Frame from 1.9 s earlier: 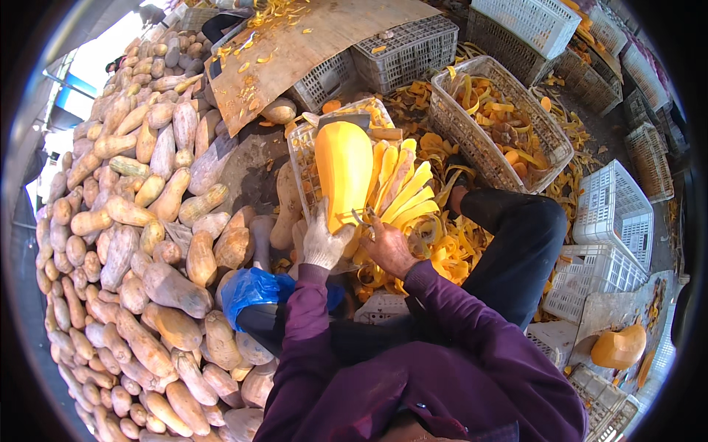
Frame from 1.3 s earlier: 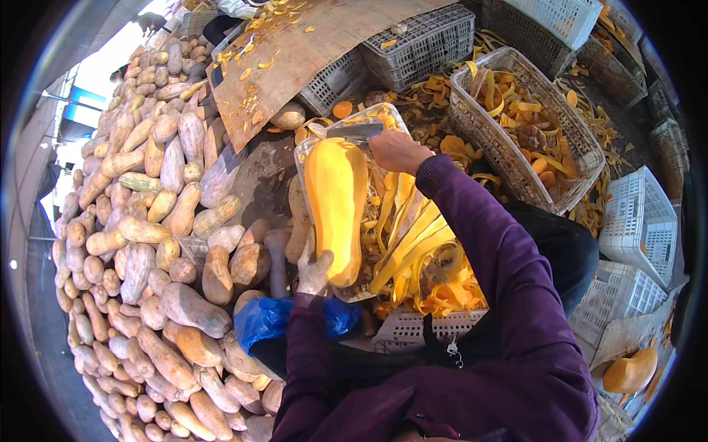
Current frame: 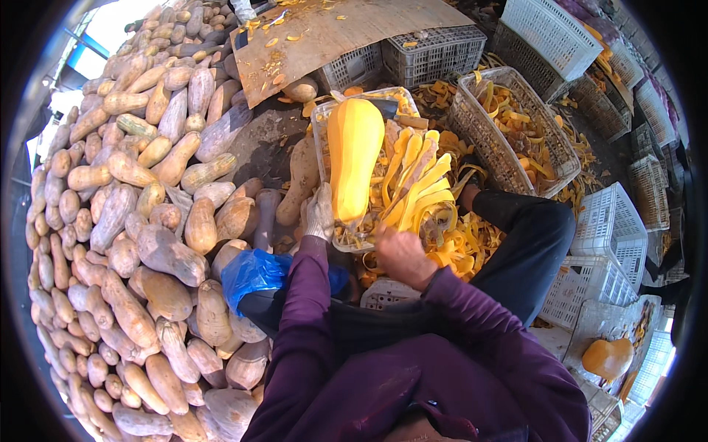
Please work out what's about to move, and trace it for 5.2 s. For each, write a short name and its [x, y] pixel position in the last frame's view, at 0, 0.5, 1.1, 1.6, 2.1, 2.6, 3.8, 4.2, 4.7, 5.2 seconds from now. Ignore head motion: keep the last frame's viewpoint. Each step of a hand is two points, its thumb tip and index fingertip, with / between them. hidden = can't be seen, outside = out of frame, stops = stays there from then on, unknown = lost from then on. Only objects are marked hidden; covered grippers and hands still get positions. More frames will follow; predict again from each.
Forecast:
peeled butternut squash: [354, 155] [365, 155] [371, 154] [369, 158] [371, 145] [353, 159] [351, 172] [357, 177] [355, 179] [358, 185]
metal vegetable peeler: hidden [371, 146] [371, 188] [371, 220] [413, 188] [438, 182] [451, 162] [432, 161] [406, 161] [422, 181]
left hand: [327, 185]/[329, 183] [341, 188]/[340, 183] [343, 181]/[351, 182] [338, 186]/[339, 195] [375, 193]/[342, 150] [325, 188]/[323, 149] [364, 162]/[362, 147] [365, 176]/[362, 156] [371, 164]/[366, 144] [370, 172]/[365, 157]
right hand: [380, 243]/[385, 240] [378, 167]/[386, 171] [392, 269]/[397, 268] [383, 232]/[385, 234] [419, 200]/[421, 196] [444, 192]/[444, 186] [451, 175]/[451, 161] [453, 186]/[449, 170] [417, 178]/[419, 167] [432, 194]/[435, 187]

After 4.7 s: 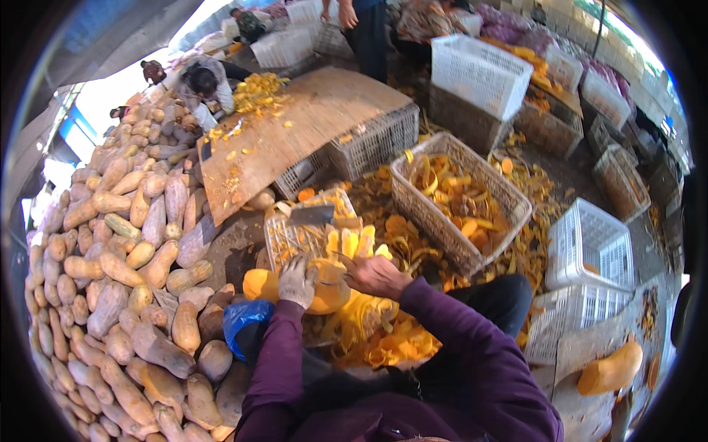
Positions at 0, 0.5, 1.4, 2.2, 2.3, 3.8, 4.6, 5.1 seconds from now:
metal vegetable peeler: [337, 265] [360, 277] [367, 292] [359, 290] [356, 282] [321, 248] hidden hidden
cleaver with wooden handle: [321, 217] [321, 217] [321, 217] [321, 217] [321, 217] [321, 217] [323, 212] [343, 286]
left hand: [313, 270]/[307, 253] [309, 280]/[306, 265] [310, 284]/[307, 267] [308, 278]/[306, 263] [308, 278]/[306, 263] [319, 298]/[307, 275] [307, 265]/[297, 257] [287, 268]/[289, 251]
right hand: [350, 278]/[351, 267] [371, 287]/[374, 279] [374, 295]/[371, 280] [364, 292]/[366, 290] [364, 289]/[367, 290] [326, 263]/[330, 248] [355, 243]/[358, 231] [363, 323]/[367, 298]

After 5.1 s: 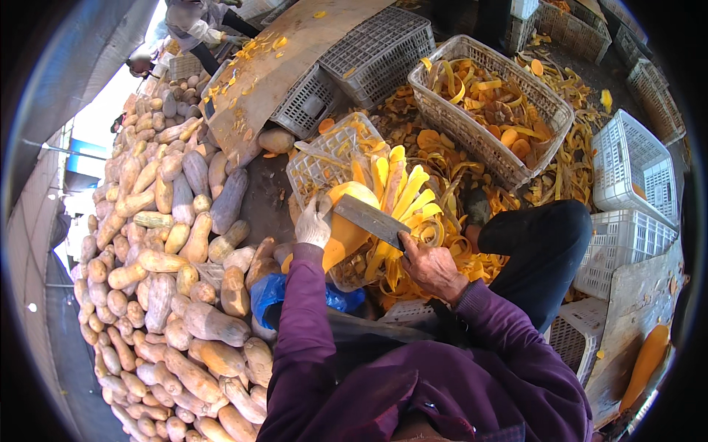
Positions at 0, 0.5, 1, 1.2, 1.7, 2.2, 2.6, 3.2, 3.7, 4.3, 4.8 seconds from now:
peeled butternut squash: [337, 227] [337, 227] [339, 238] [339, 226] [344, 217] [331, 215] [322, 244] [349, 230] [346, 222] [342, 217] [348, 211]
cleaver with wooden handle: [376, 223] [370, 226] [359, 206] [355, 177] [440, 199] [477, 185] [537, 150] [524, 166] [484, 196] [402, 210] [394, 208]
left hand: [318, 212]/[315, 193] [326, 192]/[324, 184] [336, 200]/[333, 194] [338, 198]/[331, 188] [325, 190]/[316, 185] [327, 243]/[300, 221] [329, 258]/[315, 247] [374, 253]/[363, 208] [369, 229]/[347, 200] [375, 223]/[350, 201] [366, 209]/[358, 193]
right hand: [405, 260]/[406, 231] [402, 260]/[400, 234] [389, 239]/[390, 216] [382, 219]/[378, 202] [450, 239]/[459, 217] [480, 237]/[485, 211] [519, 208]/[520, 193] [509, 224]/[513, 202] [483, 252]/[489, 224] [418, 257]/[425, 237] [413, 253]/[419, 232]

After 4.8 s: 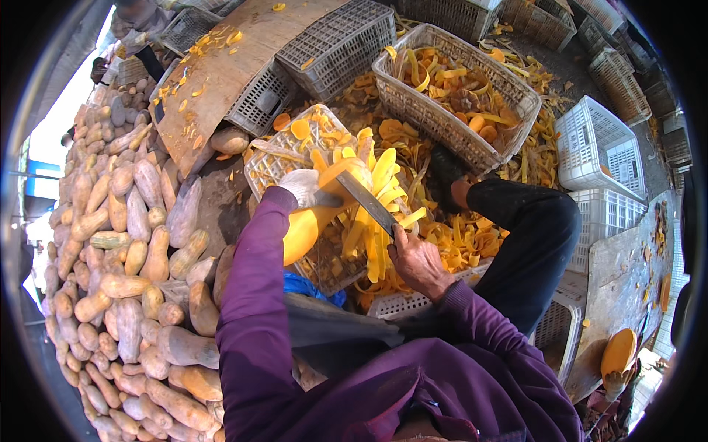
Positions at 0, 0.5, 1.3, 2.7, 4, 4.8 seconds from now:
peeled butternut squash: [316, 210] [322, 220] [321, 218] [316, 210] [313, 262] [312, 262]
cleaver with wooden handle: [371, 204] [373, 201] [380, 193] [426, 163] [303, 176] [296, 166]
left hand: [337, 206]/[325, 190] [343, 202]/[328, 187] [360, 200]/[327, 179] [335, 186]/[318, 166] [341, 242]/[331, 214] [352, 249]/[338, 215]
right hand: [393, 248]/[397, 227] [397, 242]/[404, 230] [407, 230]/[415, 222] [432, 202]/[440, 200] [343, 168]/[328, 167] [309, 200]/[315, 194]

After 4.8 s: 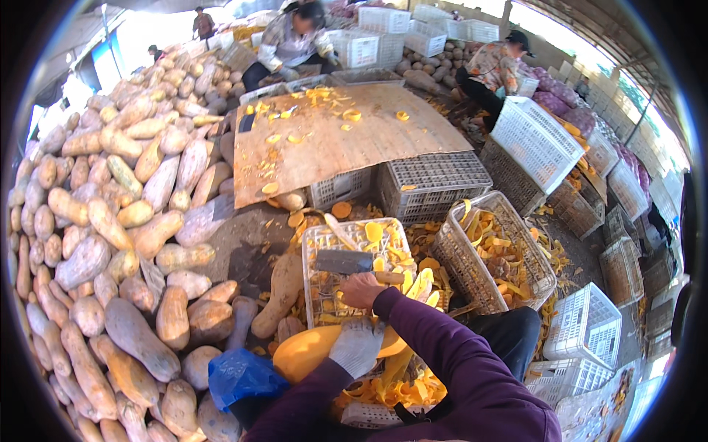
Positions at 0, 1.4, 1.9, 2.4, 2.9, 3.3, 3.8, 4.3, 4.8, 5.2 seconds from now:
peeled butternut squash: [332, 348] [335, 329] [328, 312] [329, 299] [327, 293] [332, 275] [340, 269] [321, 268] [316, 300] [323, 321]
metal vegetable peeler: hidden [398, 310] [386, 310] [381, 297] [377, 282] [388, 284] [383, 275] [376, 280] [350, 265] [383, 274]
left hand: [373, 353]/[378, 321] [364, 338]/[362, 297] [358, 326]/[361, 280] [361, 319]/[361, 274] [352, 313]/[357, 268] [354, 295]/[356, 258] [357, 279]/[357, 245] [347, 284]/[340, 250] [294, 285]/[286, 268] [273, 304]/[286, 306]
right hand: [346, 294]/[353, 291] [409, 324]/[417, 324] [399, 326]/[405, 324] [392, 319]/[398, 319] [386, 304]/[394, 302] [394, 301]/[402, 298] [384, 300]/[390, 301] [378, 296]/[386, 298] [361, 281]/[367, 277] [386, 283]/[391, 285]

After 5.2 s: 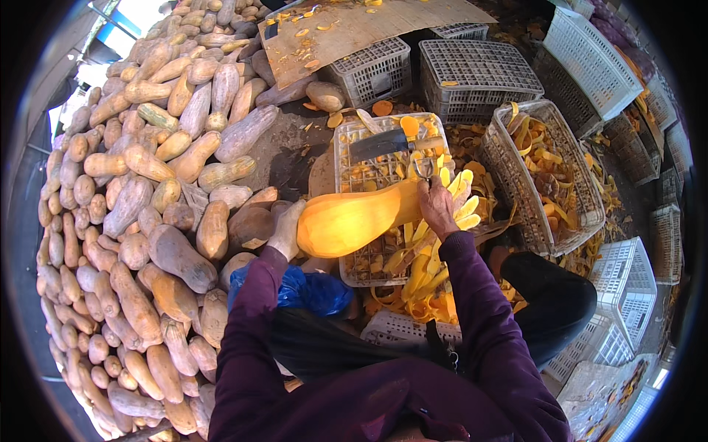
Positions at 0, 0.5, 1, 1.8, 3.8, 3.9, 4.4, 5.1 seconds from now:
peeled butternut squash: [356, 218] [389, 240] [389, 247] [405, 244] [556, 430] [566, 425] outside outside
metal vegetable peeler: [421, 170] [461, 205] [422, 255] [435, 161] outside outside [548, 439] hidden
left hand: [305, 200]/[320, 202] [341, 234]/[330, 216] [353, 250]/[326, 230] [348, 235]/[339, 217] [534, 433]/[556, 427] [545, 424]/[564, 418] [541, 318]/[550, 307] [426, 316]/[426, 309]
right hand: [424, 180]/[431, 184] [456, 220]/[456, 225] [421, 268]/[415, 273] [410, 172]/[413, 174] outside outside/[523, 441] [547, 431]/[544, 429] [590, 392]/[586, 392]

